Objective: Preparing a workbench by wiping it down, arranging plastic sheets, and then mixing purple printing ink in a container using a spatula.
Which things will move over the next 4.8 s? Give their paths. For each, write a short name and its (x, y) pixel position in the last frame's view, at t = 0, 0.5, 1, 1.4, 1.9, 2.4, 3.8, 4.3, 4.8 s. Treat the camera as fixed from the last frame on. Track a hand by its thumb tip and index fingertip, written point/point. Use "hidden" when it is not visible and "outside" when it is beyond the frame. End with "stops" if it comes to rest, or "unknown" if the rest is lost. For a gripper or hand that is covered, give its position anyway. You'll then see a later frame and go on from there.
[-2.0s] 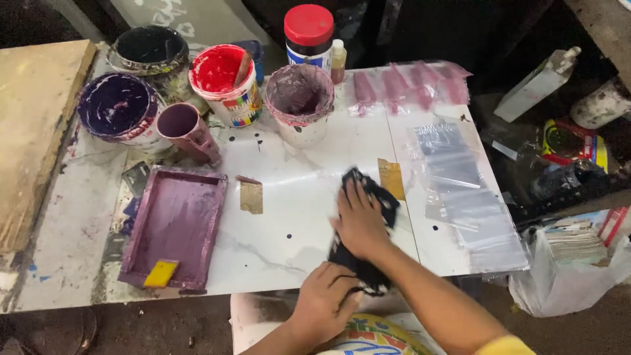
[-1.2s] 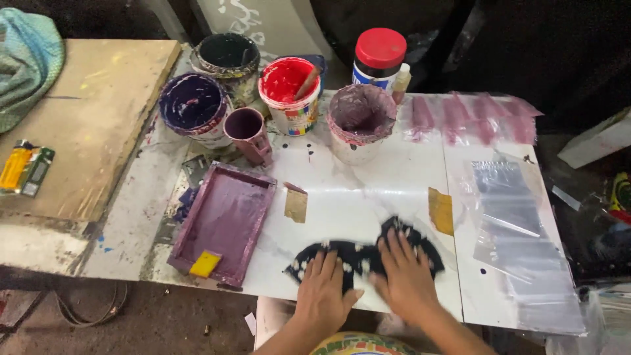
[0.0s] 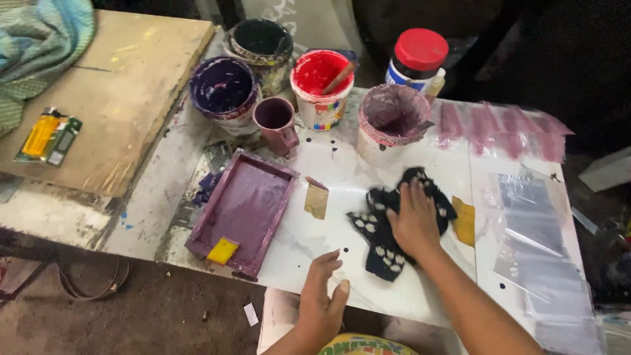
black cloth with white paw prints: (399, 223) (366, 268) (402, 240) (387, 267) (436, 274) (411, 267) (382, 282) (403, 280) (406, 245)
left hand: (344, 282)/(341, 265) (400, 292)/(394, 251) (440, 244)/(423, 205) (421, 278)/(410, 239) (478, 298)/(470, 254) (466, 273)/(447, 239) (398, 299)/(404, 283) (405, 275)/(408, 269) (411, 259)/(395, 240)
right hand: (389, 210)/(404, 184) (416, 272)/(418, 238) (459, 311)/(460, 285) (506, 315)/(508, 292) (514, 326)/(512, 309) (507, 332)/(503, 311) (470, 314)/(464, 297) (420, 285)/(408, 269) (431, 257)/(398, 248)

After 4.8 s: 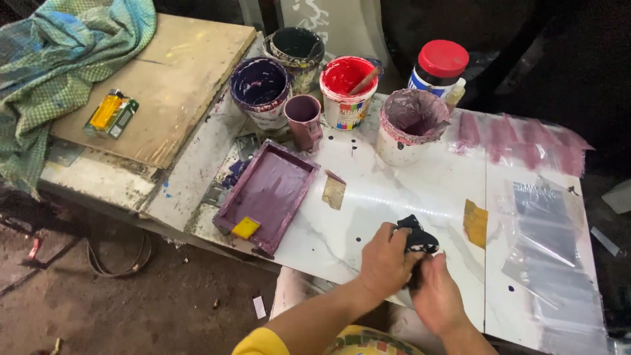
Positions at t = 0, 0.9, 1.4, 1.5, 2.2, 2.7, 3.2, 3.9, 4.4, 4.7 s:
black cloth with white paw prints: (416, 242) (397, 229) (413, 252) (406, 257) (372, 220) (334, 141) (342, 144) stops
left hand: (419, 249)/(405, 231) (396, 231)/(400, 214) (407, 239)/(410, 256) (403, 240)/(403, 261) (370, 216)/(380, 230) (341, 226)/(348, 210) (355, 233)/(356, 213) (387, 248)/(387, 232) (411, 241)/(415, 229) (419, 245)/(426, 231)
right hand: (439, 251)/(408, 243) (400, 266)/(413, 229) (422, 253)/(428, 224) (422, 251)/(411, 238) (387, 217)/(380, 209) (333, 144)/(341, 127) (347, 169)/(340, 158) (312, 147)/(309, 157) (495, 271)/(499, 257) (530, 284)/(533, 271)

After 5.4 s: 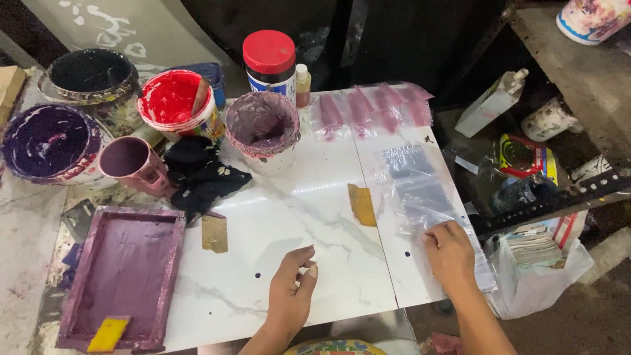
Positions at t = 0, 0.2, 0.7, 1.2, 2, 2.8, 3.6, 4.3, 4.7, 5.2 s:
clear plastic sheet: (422, 207) (424, 207) (421, 208) (421, 208) (430, 214) (434, 212) (429, 209) (433, 211) (434, 213) (439, 214)
left hand: (311, 269)/(315, 252) (312, 270)/(316, 251) (326, 274)/(330, 257) (378, 251)/(369, 237) (416, 223)/(400, 231) (416, 235)/(390, 219) (414, 231)/(417, 216) (429, 207)/(421, 185) (439, 204)/(421, 189) (448, 192)/(437, 168)
right hand: (429, 238)/(429, 237) (433, 236)/(435, 229) (423, 243)/(422, 244) (424, 251)/(413, 238) (431, 249)/(428, 234) (470, 219)/(469, 216) (453, 240)/(448, 238) (455, 248)/(451, 246) (462, 256)/(459, 253) (464, 263)/(458, 262)

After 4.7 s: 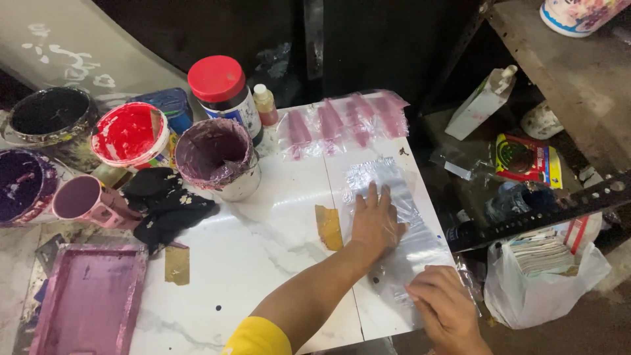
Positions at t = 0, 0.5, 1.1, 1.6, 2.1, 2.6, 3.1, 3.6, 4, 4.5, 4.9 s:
clear plastic sheet: (396, 237) (400, 239) (398, 244) (368, 263) (316, 289) (304, 293) (303, 291) (316, 293) (293, 309) (285, 307) (283, 282)
left hand: (406, 224)/(390, 207) (414, 212)/(406, 184) (410, 195)/(399, 174) (336, 180)/(378, 197) (251, 218)/(290, 251) (215, 294)/(235, 279) (275, 281)/(258, 278) (263, 279)/(262, 286) (267, 292)/(269, 276) (299, 319)/(299, 297) (262, 329)/(266, 313)
right hand: (412, 293)/(409, 289) (411, 302)/(406, 300) (404, 313)/(409, 317) (384, 332)/(383, 331) (365, 334)/(362, 330) (371, 302)/(370, 284) (400, 261)/(399, 258) (414, 271)/(410, 253) (292, 288)/(283, 255) (258, 268)/(263, 275) (312, 216)/(314, 214)

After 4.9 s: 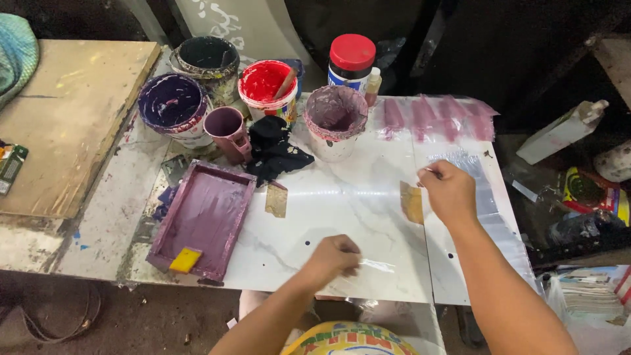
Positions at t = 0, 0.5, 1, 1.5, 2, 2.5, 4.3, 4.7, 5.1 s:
clear plastic sheet: (386, 225) (352, 221) (351, 222) (347, 220) stops
left hand: (359, 261)/(359, 253) (295, 211)/(292, 202) (282, 203)/(280, 194) (280, 199)/(279, 190) (292, 194)/(286, 187) (281, 220)/(276, 192) unknown
right hand: (420, 177)/(421, 177) (417, 228)/(415, 229) (415, 230)/(421, 223) (407, 232)/(416, 221) (406, 232)/(415, 221) (410, 232)/(418, 220) (405, 230)/(411, 215) stops

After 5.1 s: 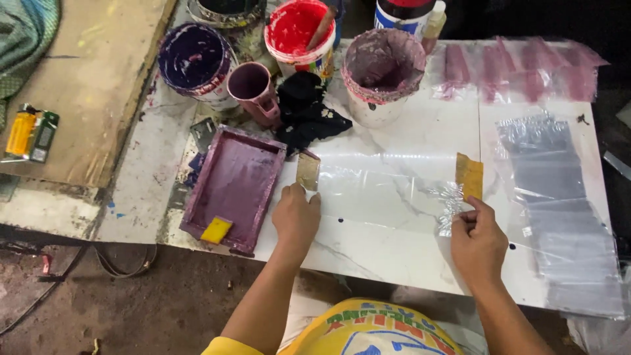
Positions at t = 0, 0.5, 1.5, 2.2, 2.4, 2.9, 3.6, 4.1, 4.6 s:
left hand: (317, 197)/(302, 196) (317, 197)/(312, 204) (316, 203)/(314, 206) (313, 204)/(313, 206) (312, 205)/(312, 207) (312, 206)/(313, 208) (313, 206)/(311, 205) (346, 213)/(341, 194) (376, 227)/(363, 195)
right hand: (460, 218)/(470, 199) (459, 219)/(468, 200) (460, 218)/(474, 200) (463, 216)/(475, 200) (463, 216)/(476, 200) (462, 217)/(474, 201) (462, 217)/(474, 201) (469, 218)/(480, 204) (418, 240)/(432, 214)

